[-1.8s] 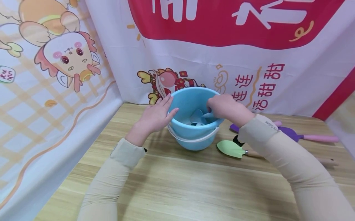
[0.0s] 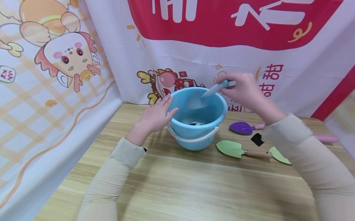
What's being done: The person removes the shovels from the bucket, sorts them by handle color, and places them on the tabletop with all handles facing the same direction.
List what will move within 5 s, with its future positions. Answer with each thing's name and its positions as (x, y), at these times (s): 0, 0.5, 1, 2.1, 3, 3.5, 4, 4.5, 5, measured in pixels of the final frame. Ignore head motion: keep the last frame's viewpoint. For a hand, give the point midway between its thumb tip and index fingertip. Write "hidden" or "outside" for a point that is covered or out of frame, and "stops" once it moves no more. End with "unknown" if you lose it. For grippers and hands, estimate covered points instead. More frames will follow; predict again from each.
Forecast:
light blue shovel: (206, 95) (220, 89) (236, 93) (268, 115) (253, 154) (246, 177) (245, 181) stops
right hand: (215, 87) (240, 81) (265, 86) (303, 116) (283, 154) (272, 173) (269, 181) (267, 182) (267, 173)

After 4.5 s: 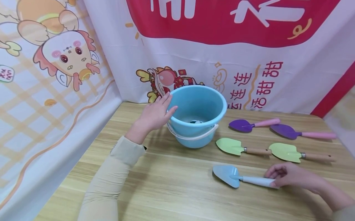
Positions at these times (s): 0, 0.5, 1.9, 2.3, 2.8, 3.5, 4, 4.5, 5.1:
light blue shovel: hidden hidden hidden hidden hidden (195, 121) (199, 112) (201, 108) (205, 101)
right hand: (266, 180) (266, 170) (208, 105) (192, 117) (187, 123) (193, 121) (195, 106) (198, 97) (207, 84)

